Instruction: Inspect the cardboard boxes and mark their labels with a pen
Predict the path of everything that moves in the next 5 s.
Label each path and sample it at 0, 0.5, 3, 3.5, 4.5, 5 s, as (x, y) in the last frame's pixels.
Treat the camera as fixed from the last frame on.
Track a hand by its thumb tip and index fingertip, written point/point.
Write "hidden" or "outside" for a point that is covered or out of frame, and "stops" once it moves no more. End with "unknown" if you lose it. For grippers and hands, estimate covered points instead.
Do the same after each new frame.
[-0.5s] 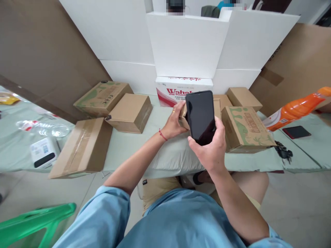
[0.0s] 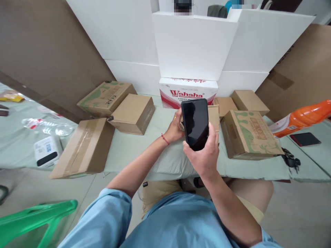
brown cardboard box with torn end flap: (203, 118) (200, 120) (234, 92) stops
black smartphone: (196, 124) (201, 127) (197, 148) stops
plain cardboard box with black corner mark: (132, 114) (132, 114) (132, 114) (136, 114) (168, 137) (183, 149)
right hand: (187, 141)/(208, 122) (191, 144)/(216, 127) (247, 126)/(245, 123) (219, 163)/(214, 161) (186, 152)/(185, 149) (200, 168)/(199, 157)

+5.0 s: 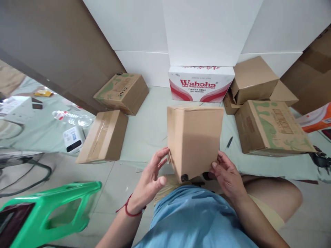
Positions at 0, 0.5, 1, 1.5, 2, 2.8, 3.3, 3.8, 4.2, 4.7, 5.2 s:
plain cardboard box with black corner mark: (194, 141) (185, 139) (176, 137) (180, 133) (180, 135) (175, 129) (188, 130) (178, 144) (183, 140) (186, 144) (188, 142)
pen with black ends: (230, 142) (230, 142) (230, 142) (230, 142) (230, 142) (230, 142) (230, 142) (230, 142) (230, 142) (236, 148) (254, 145)
right hand: (212, 161)/(211, 151) (213, 157)/(208, 145) (205, 150)/(199, 135) (199, 147)/(196, 134) (204, 148)/(198, 145) (195, 158)/(189, 140) (200, 148)/(197, 137) (206, 151)/(200, 141) (209, 147)/(201, 140) (234, 154)/(229, 154) (243, 144)/(251, 147)

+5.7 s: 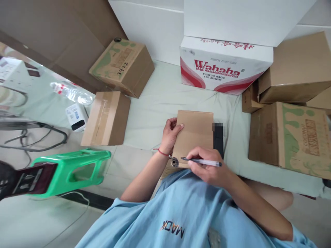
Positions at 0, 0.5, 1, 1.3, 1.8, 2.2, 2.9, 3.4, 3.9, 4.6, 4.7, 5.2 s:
black smartphone: (218, 139) (218, 139) (218, 139) (218, 139) (218, 139) (218, 139) (218, 139) (216, 140) (219, 139) (234, 143) (219, 142) (207, 140)
plain cardboard box with black corner mark: (194, 138) (193, 136) (193, 136) (192, 135) (192, 136) (192, 137) (194, 141) (189, 142) (196, 138) (205, 113) (207, 112) (210, 110)
pen with black ends: (202, 162) (193, 166) (192, 165) (189, 167) (192, 164) (193, 167) (236, 152) (241, 150) stops
left hand: (184, 124)/(178, 121) (183, 124)/(178, 121) (184, 124)/(178, 120) (184, 124)/(178, 121) (183, 124)/(178, 120) (183, 124)/(178, 120) (171, 122)/(172, 124) (163, 158)/(165, 146) (185, 159)/(178, 139) (195, 137)/(190, 122) (197, 137)/(192, 122) (196, 137)/(192, 128)
right hand: (190, 162)/(188, 163) (183, 164)/(180, 165) (181, 165)/(178, 164) (180, 166)/(176, 165) (181, 167)/(179, 167) (184, 169)/(182, 172) (244, 157)/(234, 145) (209, 153)/(220, 136) (217, 149)/(226, 141) (223, 153)/(244, 142) (209, 153)/(229, 140) (197, 151)/(215, 136)

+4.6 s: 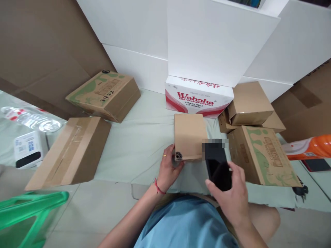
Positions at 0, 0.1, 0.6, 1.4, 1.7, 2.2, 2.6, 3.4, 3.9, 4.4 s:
black smartphone: (217, 165) (204, 166) (193, 165) (208, 165) (211, 170) stops
plain cardboard box with black corner mark: (190, 137) (191, 136) (194, 134) (189, 134) (190, 136) (201, 140) outside (298, 114) (301, 115) (301, 115)
left hand: (182, 161)/(176, 145) (184, 160)/(178, 145) (182, 161)/(179, 151) (158, 142)/(170, 142) (169, 139)/(177, 140) (174, 160)/(176, 145) (178, 171)/(180, 167) (171, 178)/(171, 175) (103, 107)/(82, 99) (115, 99)/(98, 103)
right hand: (210, 176)/(226, 162) (197, 178)/(213, 161) (185, 177)/(200, 159) (205, 165)/(210, 162) (200, 144)/(196, 142) (214, 161)/(209, 148) outside (247, 117)/(258, 105) (233, 159)/(227, 156) (232, 182)/(227, 180)

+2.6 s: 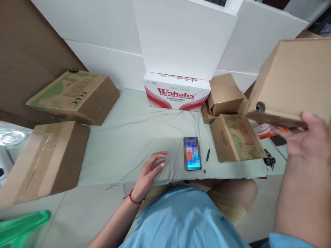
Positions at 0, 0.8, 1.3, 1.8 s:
plain cardboard box with black corner mark: (292, 83) (260, 100) (256, 99) (256, 99)
green-printed cardboard box marked 2422: (74, 96) (74, 96) (74, 96) (82, 97)
left hand: (165, 162)/(167, 159) (159, 170)/(160, 168) (76, 110)/(47, 103) (89, 101)/(69, 107)
right hand: (300, 117)/(310, 108) (224, 107)/(231, 95) (210, 143)/(205, 141) (213, 164)/(209, 163)

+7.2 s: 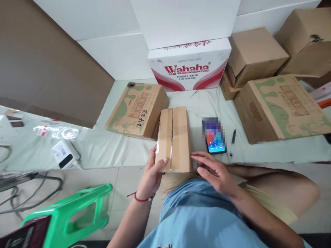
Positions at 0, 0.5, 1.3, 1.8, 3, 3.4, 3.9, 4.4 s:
pen with black ends: (233, 138) (233, 138) (233, 138) (233, 138) (233, 138) (233, 141) (252, 138) (198, 115)
long taped cardboard box: (174, 140) (182, 138) (177, 176) (188, 160) (175, 143) (169, 161) (187, 163) (192, 162)
left hand: (167, 157)/(163, 145) (170, 165)/(166, 145) unknown
right hand: (198, 168)/(191, 156) (208, 165)/(202, 145) (210, 165)/(208, 146) (202, 162)/(203, 144) (219, 155)/(214, 148) (230, 142)/(235, 132) (246, 139)/(240, 135) (181, 120)/(182, 121)

